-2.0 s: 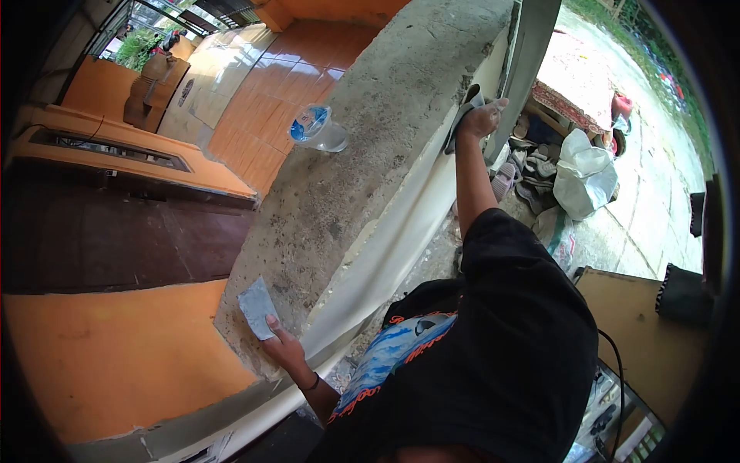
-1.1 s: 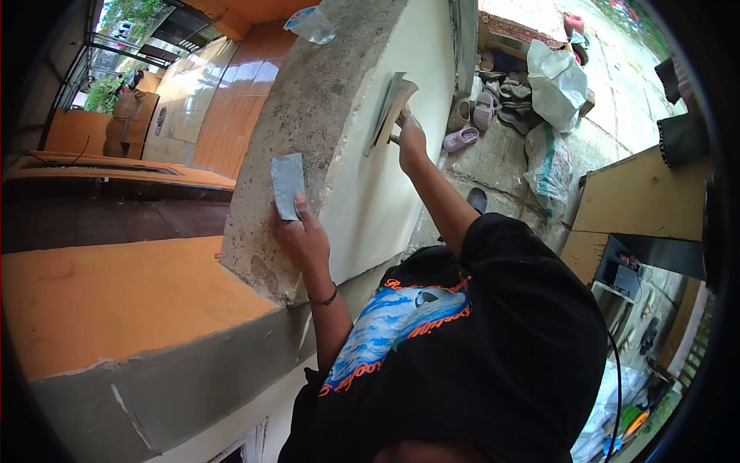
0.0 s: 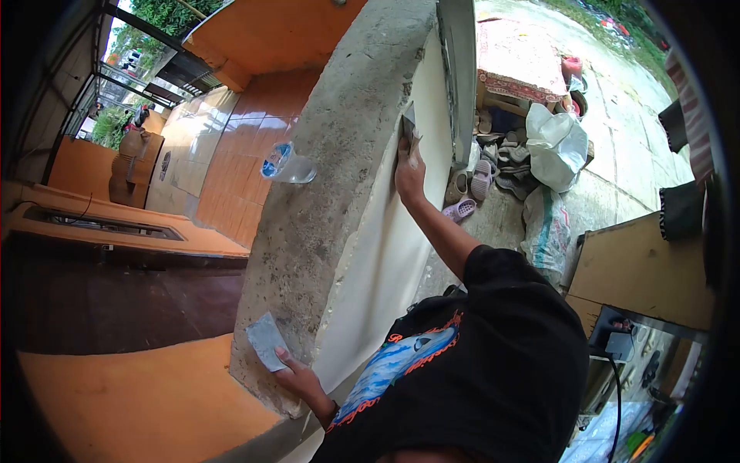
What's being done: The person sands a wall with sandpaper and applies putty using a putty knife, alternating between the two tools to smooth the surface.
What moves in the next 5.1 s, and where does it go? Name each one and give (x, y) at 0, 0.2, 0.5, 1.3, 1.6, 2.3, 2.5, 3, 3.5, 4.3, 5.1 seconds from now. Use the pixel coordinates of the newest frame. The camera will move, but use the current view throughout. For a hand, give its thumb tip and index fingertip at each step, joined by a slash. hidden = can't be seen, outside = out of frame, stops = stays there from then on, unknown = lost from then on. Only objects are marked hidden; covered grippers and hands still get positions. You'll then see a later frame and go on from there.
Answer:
light blue-gray folded sandpaper: (267, 343) (261, 347) (264, 343) (282, 340) (275, 337) (267, 332) (285, 325) (286, 331) (268, 333) (278, 327) (271, 333)
dark gray and brown folded sandpaper: (408, 125) (432, 61) (436, 54) (350, 281) (397, 146) (427, 61) (399, 147) (358, 299) (424, 127) (403, 192) (412, 190)
left hand: (278, 349)/(269, 348) (271, 349)/(263, 353) (273, 347)/(265, 351) (296, 352)/(273, 340) (290, 342)/(276, 342) (282, 335)/(274, 340) (297, 334)/(275, 328) (297, 343)/(278, 332) (280, 336)/(273, 344) (293, 336)/(282, 333) (285, 337)/(279, 342)
right hand: (401, 144)/(409, 129) (427, 66)/(427, 71) (432, 60)/(430, 68) (347, 306)/(348, 279) (386, 166)/(399, 142) (425, 66)/(426, 68) (386, 171)/(398, 144) (350, 320)/(357, 293) (421, 132)/(417, 131) (395, 207)/(399, 195) (406, 197)/(403, 197)

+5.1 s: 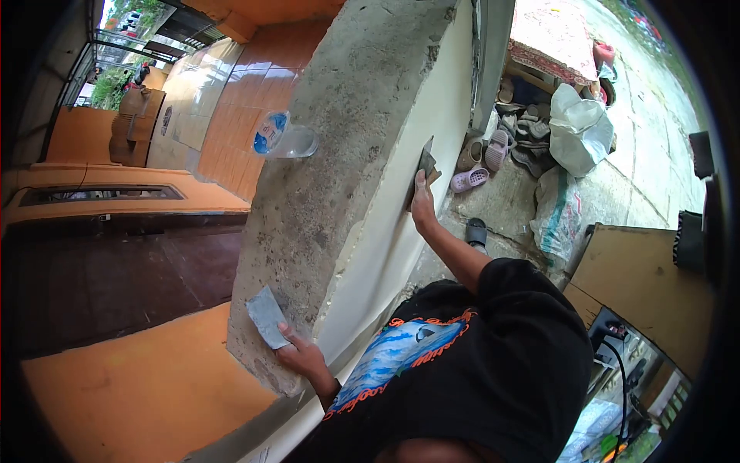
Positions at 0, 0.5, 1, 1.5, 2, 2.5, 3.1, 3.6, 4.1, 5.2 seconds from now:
light blue-gray folded sandpaper: (267, 318) (262, 326) (281, 316) (284, 317) (275, 313) (280, 309) (293, 317) (276, 308) (264, 315) (280, 308)
dark gray and brown folded sandpaper: (427, 164) (474, 69) (411, 200) (356, 277) (455, 74) (436, 137) (335, 312) (420, 102) outside (371, 205)
left hand: (281, 324)/(275, 326) (276, 329)/(267, 333) (294, 324)/(273, 318) (296, 331)/(275, 316) (286, 318)/(278, 318) (290, 319)/(281, 316) (306, 333)/(281, 317) (290, 321)/(280, 318) (279, 320)/(275, 322) (293, 322)/(274, 309)
right hand: (421, 172)/(416, 169) (470, 69)/(467, 84) (402, 215)/(407, 200) (349, 300)/(354, 270) (448, 70)/(440, 75) (428, 142)/(427, 144) (340, 329)/(336, 299) (405, 116)/(411, 103) outside (348, 235)/(356, 206)

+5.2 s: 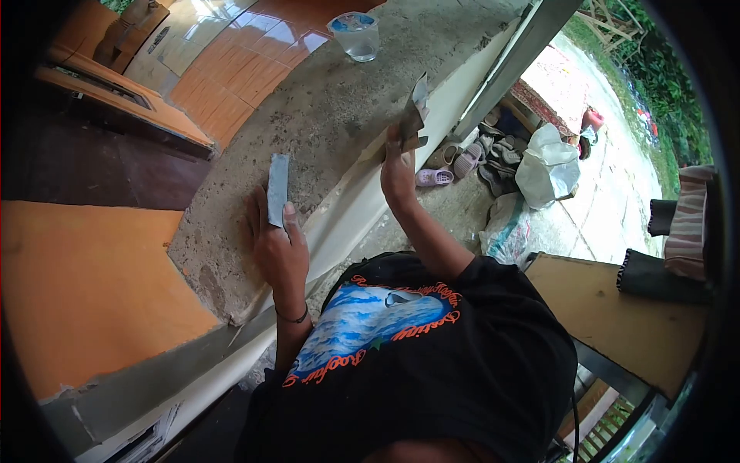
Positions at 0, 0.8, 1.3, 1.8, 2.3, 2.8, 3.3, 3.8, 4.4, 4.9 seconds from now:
light blue-gray folded sandpaper: (277, 190) (255, 190) (296, 183) (286, 191) (256, 188) (258, 184) (301, 184) (289, 180) (268, 180) (289, 175)
dark gray and brown folded sandpaper: (412, 116) (524, 23) (439, 102) (376, 177) (510, 34) (522, 29) (396, 157) (420, 132) (517, 37) (464, 93)
left hand: (289, 208)/(265, 192) (272, 196)/(259, 209) (303, 204)/(274, 185) (293, 210)/(271, 190) (273, 196)/(258, 201) (276, 191)/(264, 204) (306, 205)/(285, 187) (296, 199)/(276, 184) (285, 186)/(271, 195) (298, 192)/(279, 185)
right hand: (387, 130)/(389, 118) (517, 19)/(510, 25) (428, 104)/(423, 102) (348, 190)/(365, 164) (500, 28)/(486, 35) (517, 24)/(503, 21) (379, 167)/(392, 147) (409, 139)/(412, 129) (516, 32)/(505, 31) (454, 95)/(447, 97)

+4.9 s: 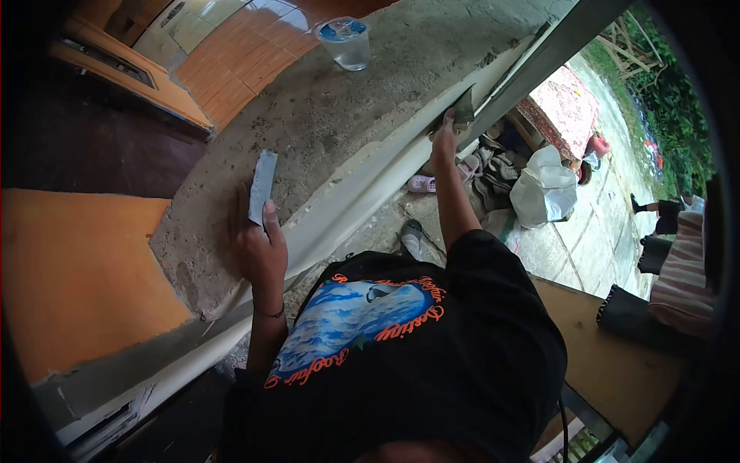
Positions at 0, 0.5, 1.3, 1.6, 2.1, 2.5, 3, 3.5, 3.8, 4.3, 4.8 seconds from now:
light blue-gray folded sandpaper: (262, 186) (263, 198) (237, 190) (242, 188) (276, 187) (257, 194) (237, 189) (238, 187) (260, 182) (261, 196) (242, 184)
dark gray and brown folded sandpaper: (461, 109) (343, 213) (513, 71) (514, 73) (398, 168) (362, 201) (483, 95) (500, 83) (446, 125) (353, 197) (466, 98)
left hand: (268, 206)/(253, 195) (267, 220)/(253, 198) (252, 197)/(240, 202) (254, 197)/(243, 204) (280, 211)/(259, 190) (265, 215)/(254, 199) (253, 198)/(238, 205) (250, 197)/(238, 206) (270, 196)/(256, 192) (264, 221)/(256, 201) (255, 198)/(249, 204)
right hand: (450, 110)/(444, 110) (326, 221)/(344, 196) (515, 72)/(505, 66) (514, 69)/(500, 66) (392, 175)/(389, 168) (358, 203)/(357, 192) (487, 87)/(472, 87) (504, 79)/(493, 81) (449, 122)/(431, 126) (335, 208)/(359, 180) (464, 98)/(460, 93)

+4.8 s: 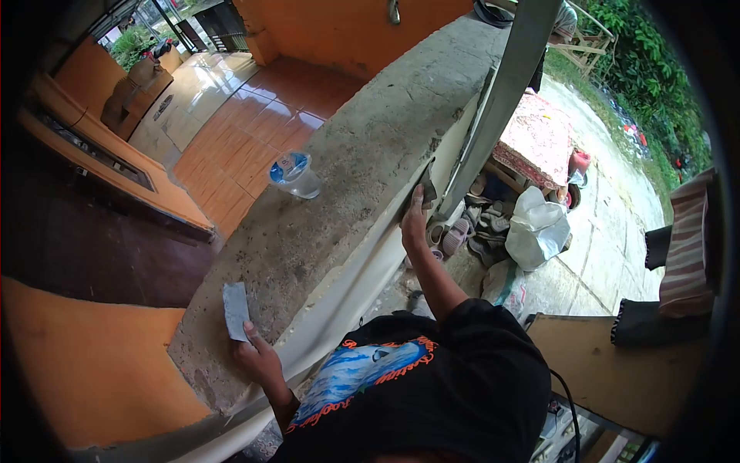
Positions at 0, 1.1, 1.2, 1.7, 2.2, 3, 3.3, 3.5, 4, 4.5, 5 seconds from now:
light blue-gray folded sandpaper: (236, 311) (261, 318) (256, 323) (247, 311) (233, 317) (247, 316) (245, 315) (238, 321) (229, 323) (230, 321) (242, 321)
dark gray and brown folded sandpaper: (424, 186) (360, 285) (342, 309) (386, 241) (465, 141) (353, 289) (337, 306) (367, 265) (461, 145) (442, 178) (356, 290)
left hand: (247, 324)/(245, 325) (265, 338)/(247, 321) (262, 342)/(248, 323) (256, 326)/(248, 323) (247, 322)/(240, 323) (257, 331)/(247, 322) (255, 334)/(249, 329) (251, 335)/(246, 330) (241, 329)/(233, 331) (242, 329)/(238, 333) (255, 336)/(247, 335)
right hand: (421, 188)/(419, 181) (348, 293)/(348, 287) (330, 320)/(330, 314) (379, 247)/(376, 238) (466, 131)/(456, 129) (339, 299)/(348, 280) (323, 318)/(338, 290) (354, 274)/(366, 250) (456, 142)/(450, 139) (439, 177)/(433, 185) (348, 297)/(345, 288)

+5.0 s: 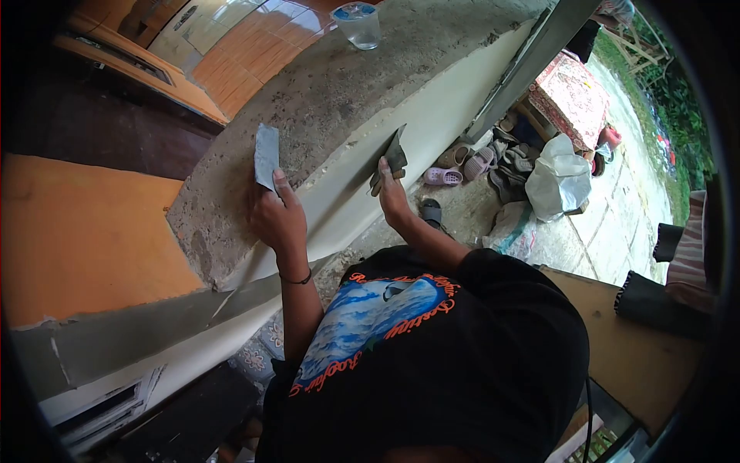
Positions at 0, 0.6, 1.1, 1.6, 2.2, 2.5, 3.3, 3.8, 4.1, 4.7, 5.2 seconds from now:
light blue-gray folded sandpaper: (267, 157) (245, 164) (243, 169) (258, 158) (248, 166) (251, 167) (245, 266) (309, 298) (307, 254) (328, 220) (351, 203)
dark gray and brown folded sandpaper: (393, 156) (464, 89) (522, 49) (470, 85) (445, 89) (492, 63) (483, 80) (405, 146) (395, 165) (403, 152) (407, 153)
left hand: (280, 172)/(267, 179) (262, 168)/(257, 186) (256, 171)/(248, 182) (275, 162)/(265, 182) (267, 176)/(252, 183) (270, 166)/(252, 182) (266, 251)/(266, 255) (311, 298)/(312, 292) (303, 251)/(301, 243) (321, 216)/(315, 202) (350, 199)/(342, 186)
right hand: (385, 158)/(379, 155) (463, 83)/(456, 80) (526, 41)/(512, 36) (468, 78)/(456, 80) (435, 88)/(436, 81) (490, 56)/(485, 55) (482, 69)/(475, 75) (400, 134)/(392, 139) (390, 162)/(388, 153) (405, 144)/(396, 143) (408, 140)/(402, 141)

